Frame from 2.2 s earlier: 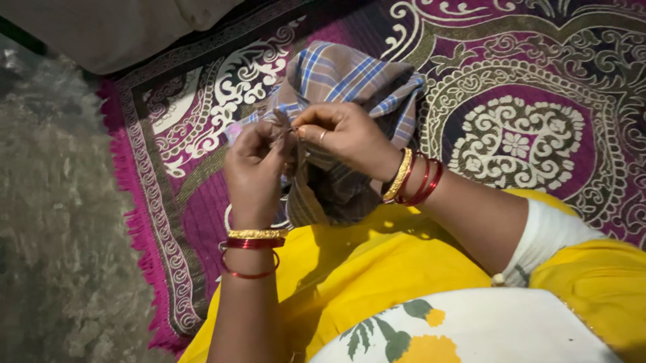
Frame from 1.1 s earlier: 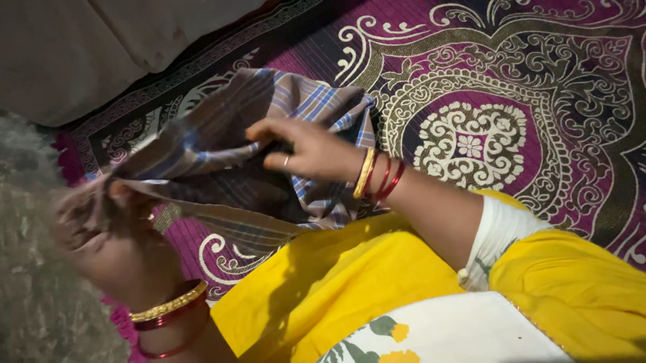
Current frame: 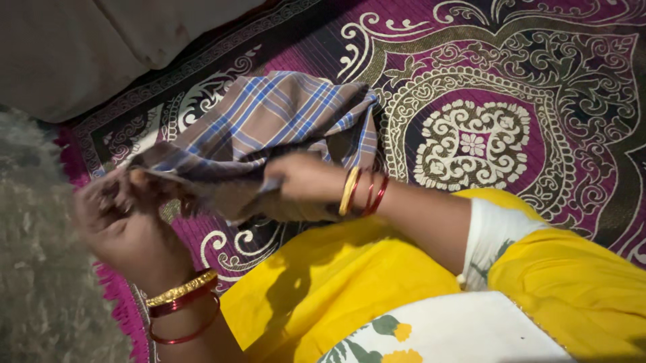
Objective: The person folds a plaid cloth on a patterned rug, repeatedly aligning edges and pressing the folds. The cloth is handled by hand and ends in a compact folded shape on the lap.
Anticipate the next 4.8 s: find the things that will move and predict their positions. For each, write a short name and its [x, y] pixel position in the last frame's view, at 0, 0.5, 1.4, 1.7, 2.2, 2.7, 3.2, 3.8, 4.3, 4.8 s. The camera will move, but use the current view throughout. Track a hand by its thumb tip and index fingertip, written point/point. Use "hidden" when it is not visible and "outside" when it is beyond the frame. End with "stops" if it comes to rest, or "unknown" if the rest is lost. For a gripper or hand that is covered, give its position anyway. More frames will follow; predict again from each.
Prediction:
brown and blue plaid cloth: [257, 149] [276, 148] [283, 162] [251, 164] [254, 152] [232, 139] [213, 167] [266, 192] [286, 212] [280, 185]
left hand: [140, 168]/[134, 171] [201, 170]/[201, 164] [224, 197]/[234, 191] [115, 175]/[108, 175] [110, 175]/[98, 176] [67, 205]/[38, 207] [1, 224]/outside [208, 179]/[210, 163] [288, 196]/[262, 148] [215, 170]/[216, 158]
right hand: [284, 187]/[268, 183] [308, 155]/[294, 156] [298, 131]/[274, 136] [295, 138]/[285, 113] [284, 201]/[278, 185] [337, 74]/[328, 68] [316, 95]/[321, 95] [272, 161]/[268, 149] [279, 169]/[263, 156] [304, 156]/[287, 140]

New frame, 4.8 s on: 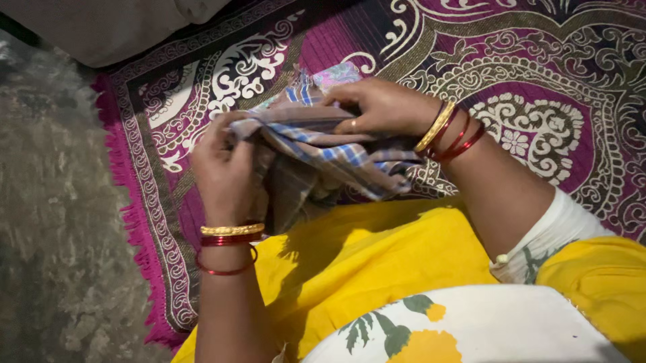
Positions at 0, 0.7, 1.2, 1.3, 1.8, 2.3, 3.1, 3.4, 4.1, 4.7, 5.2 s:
brown and blue plaid cloth: [313, 156] [268, 147] [271, 140] [263, 149] [284, 136] [280, 151] [277, 112] [295, 140] [287, 143] [295, 149] [296, 143]
left hand: [252, 131]/[254, 119] [164, 139]/[157, 127] [162, 132]/[158, 127] [157, 131]/[154, 129] [196, 135]/[189, 126] [198, 133]/[193, 122] [148, 140]/[132, 132] [211, 138]/[205, 121] [190, 144]/[185, 132] [219, 150]/[213, 136] [209, 150]/[204, 133]
right hand: [339, 130]/[324, 112] [338, 107]/[341, 84] [363, 98]/[325, 63] [344, 143]/[308, 77] [355, 61]/[344, 46] [312, 139]/[302, 69] [384, 59]/[359, 43] [381, 68]/[384, 46] [381, 61]/[365, 66] [368, 77]/[360, 44] [386, 55]/[374, 58]

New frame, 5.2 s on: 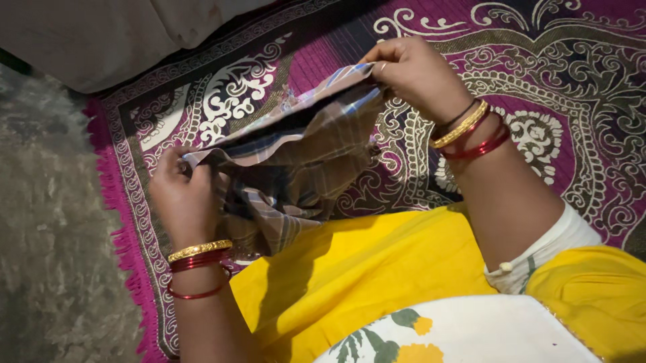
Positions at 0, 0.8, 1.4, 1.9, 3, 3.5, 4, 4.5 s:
brown and blue plaid cloth: [288, 156] [295, 160] [298, 158] [305, 143] [301, 186] [305, 188] [305, 191] [306, 186]
left hand: [203, 166]/[199, 150] [213, 166]/[210, 152] [203, 165]/[197, 152] [177, 148]/[164, 148] [300, 161]/[290, 160] [285, 147]/[289, 148] [291, 153]/[297, 149] [289, 142]/[291, 149]
right hand: [371, 71]/[360, 74] [386, 48]/[384, 47] [377, 70]/[381, 61] [416, 4]/[419, 6] [303, 155]/[294, 149] [316, 146]/[305, 141] [306, 147]/[302, 136] [304, 145]/[304, 143]

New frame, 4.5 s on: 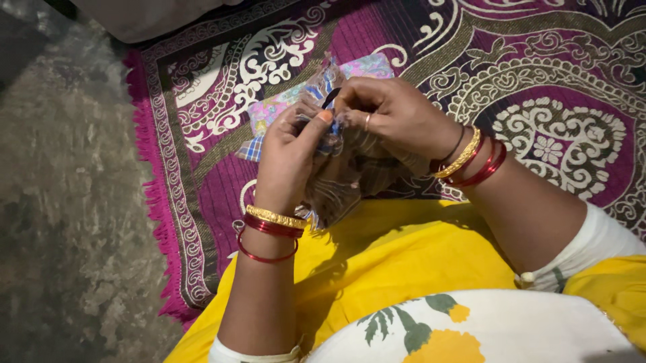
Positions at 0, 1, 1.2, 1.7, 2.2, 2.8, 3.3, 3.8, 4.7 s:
brown and blue plaid cloth: [338, 163] [336, 166] [337, 166] [336, 165] [334, 123] [340, 163] stops
left hand: [326, 115]/[327, 123] [315, 132]/[312, 136] [319, 136]/[316, 140] [326, 144]/[325, 144] [207, 100]/[213, 102] [322, 118]/[323, 119] [319, 115]/[323, 122] [318, 119]/[327, 123] [320, 121]/[325, 118]
right hand: [341, 120]/[341, 118] [332, 145]/[320, 133] [338, 115]/[327, 94] [333, 130]/[333, 129] outside/[434, 0] [332, 116]/[330, 108] [332, 118]/[330, 108] [335, 119]/[332, 108] [338, 105]/[338, 104]

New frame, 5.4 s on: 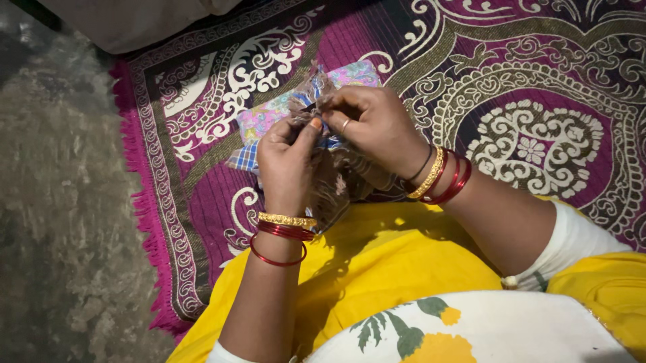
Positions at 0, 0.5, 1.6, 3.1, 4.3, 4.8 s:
brown and blue plaid cloth: [331, 163] [333, 163] [328, 168] [331, 168] [323, 145] [332, 102]
left hand: [315, 123]/[317, 124] [315, 123]/[319, 127] [308, 122]/[314, 121] [310, 129]/[307, 125] [271, 141]/[273, 129] [368, 194]/[367, 153]
right hand: [326, 115]/[326, 109] [330, 119]/[329, 115] [322, 120]/[323, 116] [320, 128]/[318, 121] [339, 90]/[333, 93] outside

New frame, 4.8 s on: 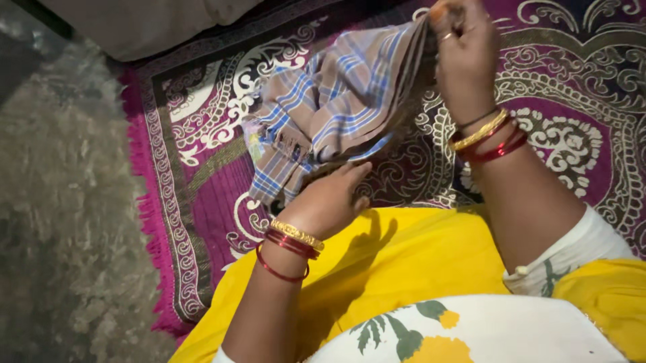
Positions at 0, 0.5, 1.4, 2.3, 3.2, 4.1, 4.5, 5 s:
brown and blue plaid cloth: [333, 106] [346, 89] [353, 93] [336, 103] [390, 114] [381, 186] [392, 195] [415, 196]
left hand: [367, 196]/[367, 156] [295, 135]/[274, 111] [288, 153]/[298, 127] [236, 149]/[228, 137] [175, 158]/[171, 146] [215, 231]/[221, 223] [269, 234]/[265, 235] [323, 262]/[322, 252]
right hand: [434, 3]/[434, 8] outside/[440, 25] [468, 5]/[475, 30] outside/[480, 17] outside outside [532, 5]/outside [536, 7]/[517, 3]

